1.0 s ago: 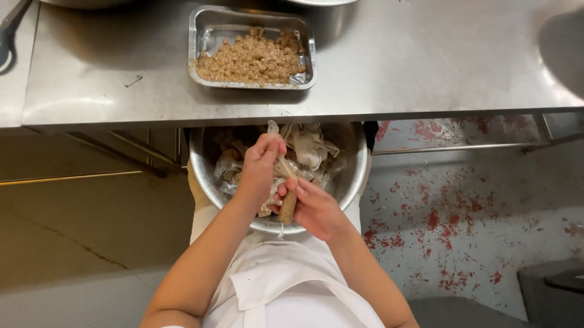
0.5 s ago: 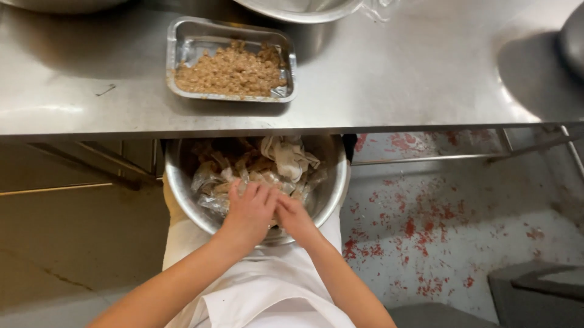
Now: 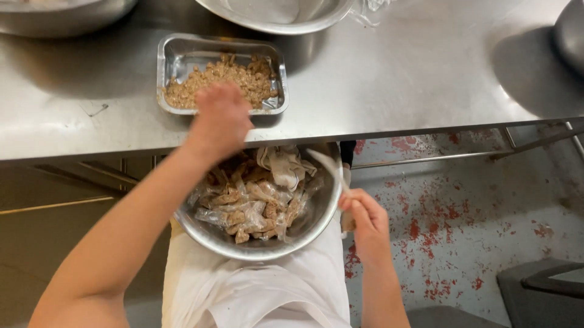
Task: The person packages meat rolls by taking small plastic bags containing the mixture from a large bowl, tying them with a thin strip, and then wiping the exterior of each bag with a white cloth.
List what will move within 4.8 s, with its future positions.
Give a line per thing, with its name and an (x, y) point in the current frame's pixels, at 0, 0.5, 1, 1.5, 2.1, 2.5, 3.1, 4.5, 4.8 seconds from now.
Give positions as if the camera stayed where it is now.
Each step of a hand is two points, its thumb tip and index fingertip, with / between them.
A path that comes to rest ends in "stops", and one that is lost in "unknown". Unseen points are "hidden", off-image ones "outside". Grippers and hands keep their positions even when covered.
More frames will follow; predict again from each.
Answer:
small plastic bag of meat mixture: (347, 215) (267, 212) (259, 200) (267, 214) (291, 209) (310, 211) (269, 194) (273, 208) (258, 232)
stained white cloth: (285, 165) (285, 165) (285, 165) (285, 165) (285, 165) (284, 169) (255, 164) (234, 161) (234, 161)
left hand: (245, 119)/(238, 103) (273, 204)/(281, 206) (264, 192)/(268, 197) (264, 211)/(263, 211) (288, 209)/(288, 209) (287, 184)/(290, 178) (246, 167)/(238, 148) (268, 174)/(279, 185) (229, 166)/(239, 184)
right hand: (352, 202)/(340, 213) (267, 195)/(264, 194) (264, 203)/(264, 200) (272, 207)/(269, 201) (288, 208)/(284, 207) (316, 201)/(308, 200) (275, 183)/(267, 184) (276, 192)/(275, 196) (260, 212)/(256, 218)

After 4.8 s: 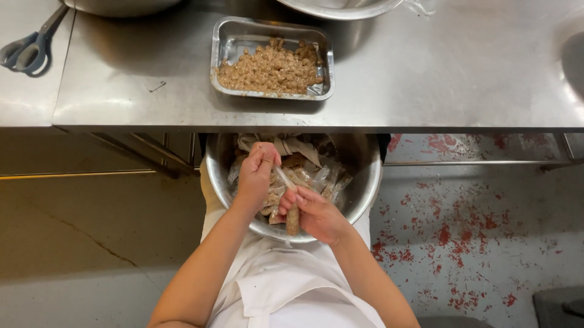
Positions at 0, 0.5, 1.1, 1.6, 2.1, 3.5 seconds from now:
small plastic bag of meat mixture: (293, 215) (297, 215) (330, 187) (318, 169) (272, 180) (280, 176)
left hand: (270, 148)/(278, 167) (273, 174)/(278, 159) (310, 177)/(307, 173) (302, 173)/(298, 138) (273, 168)/(276, 175) (269, 179)/(274, 177)
right hand: (296, 196)/(292, 202) (292, 193)/(285, 201) (333, 193)/(330, 200) (326, 173)/(321, 181) (272, 186)/(271, 184) (292, 172)/(288, 174)

